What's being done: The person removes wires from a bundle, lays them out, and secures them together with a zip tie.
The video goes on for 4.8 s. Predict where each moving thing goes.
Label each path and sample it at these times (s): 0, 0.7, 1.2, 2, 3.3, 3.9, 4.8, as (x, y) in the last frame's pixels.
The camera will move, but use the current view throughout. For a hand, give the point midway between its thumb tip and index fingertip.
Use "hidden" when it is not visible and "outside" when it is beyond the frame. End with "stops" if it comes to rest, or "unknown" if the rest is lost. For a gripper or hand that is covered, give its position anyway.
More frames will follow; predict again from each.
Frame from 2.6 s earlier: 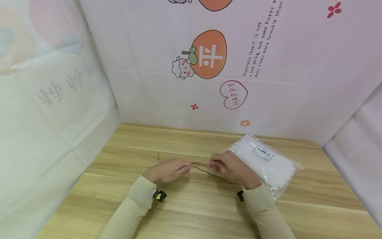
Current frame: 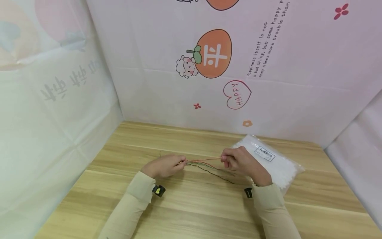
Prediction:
bundle of thin colored wires: (182, 162) (182, 161) (184, 160) (181, 162) (162, 153) (171, 158) (176, 164)
thin orange wire: (204, 160) (205, 160) (206, 159) (206, 158) (212, 157) (201, 155) (200, 167)
left hand: (187, 166) (189, 165) (188, 165) (186, 161) (167, 157) (178, 163) (179, 170)
right hand: (226, 160) (227, 160) (228, 161) (230, 162) (245, 161) (232, 163) (230, 170)

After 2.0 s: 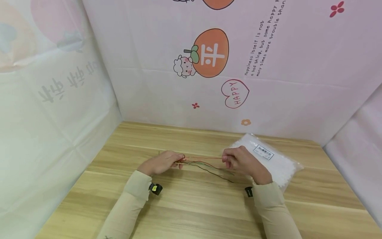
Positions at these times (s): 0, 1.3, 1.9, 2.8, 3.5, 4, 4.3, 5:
bundle of thin colored wires: (180, 161) (160, 153) (169, 158) (174, 164) (180, 165) (187, 168) (192, 170) (196, 165)
thin orange wire: (204, 157) (210, 156) (200, 155) (198, 167) stops
left hand: (185, 161) (166, 157) (177, 162) (178, 170) (187, 169) (198, 175) (205, 172) (201, 168)
right hand: (228, 161) (243, 160) (231, 162) (229, 169) (220, 166) (204, 168) stops

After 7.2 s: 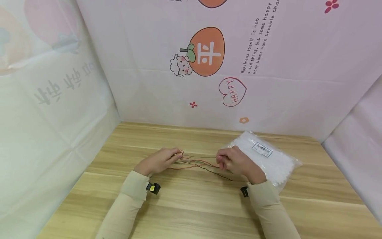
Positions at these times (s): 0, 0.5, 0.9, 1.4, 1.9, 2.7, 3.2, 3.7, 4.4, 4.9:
bundle of thin colored wires: (178, 154) (178, 157) (180, 158) (174, 159) (158, 156) (170, 156) (177, 160) (187, 162) (192, 164) (193, 164)
thin brown wire: (201, 157) (202, 158) (203, 156) (202, 154) (229, 149) (209, 163) (204, 167) hidden hidden hidden
left hand: (186, 157) (188, 159) (183, 162) (177, 161) (162, 155) (178, 161) (186, 165) (193, 167) (198, 170) (197, 169)
right hand: (223, 160) (224, 161) (229, 158) (231, 155) (242, 153) (222, 161) (215, 162) (199, 172) (202, 171) (201, 169)

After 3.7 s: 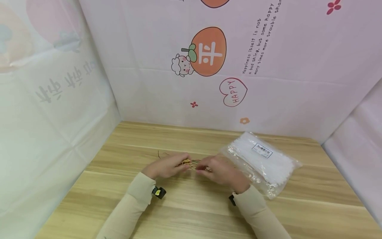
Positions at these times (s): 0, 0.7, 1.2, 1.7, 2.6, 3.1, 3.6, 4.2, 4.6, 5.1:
bundle of thin colored wires: (187, 162) (193, 164) (193, 164) (190, 163) (179, 155) (180, 160) (179, 160) (180, 159) stops
left hand: (194, 167) (198, 169) (197, 169) (194, 168) (186, 159) (187, 158) (186, 163) (188, 161) stops
right hand: (199, 172) (202, 171) (201, 169) (204, 167) (214, 162) (217, 161) (220, 161) (220, 163) (224, 162) (225, 162)

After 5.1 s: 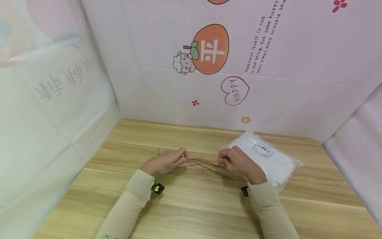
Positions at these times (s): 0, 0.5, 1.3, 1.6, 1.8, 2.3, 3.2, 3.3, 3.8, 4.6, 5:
bundle of thin colored wires: (183, 157) (186, 161) (185, 161) (180, 158) (182, 159) (181, 160) (183, 163) (183, 164) (182, 162) (176, 157) (176, 157)
left hand: (190, 160) (191, 163) (187, 163) (184, 158) (186, 159) (185, 158) (191, 161) (192, 162) (188, 162) (180, 157) (179, 158)

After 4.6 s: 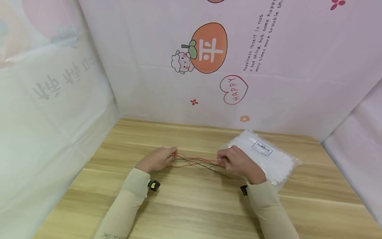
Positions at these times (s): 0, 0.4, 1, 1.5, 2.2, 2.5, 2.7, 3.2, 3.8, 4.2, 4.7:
bundle of thin colored wires: (175, 157) (175, 157) (160, 155) (159, 152) (175, 158) (180, 162) (184, 165) (188, 169) (190, 163) (192, 164) (186, 161)
thin yellow wire: hidden hidden hidden hidden hidden hidden hidden (191, 170) (199, 161) stops
left hand: (179, 157) (178, 158) (165, 156) (169, 156) (186, 163) (191, 167) (193, 170) (194, 175) (192, 168) (193, 170) (187, 165)
right hand: (226, 161) (232, 160) (234, 160) (227, 164) (226, 158) (213, 162) (206, 166) (195, 169) (209, 164) (203, 164) (211, 162)

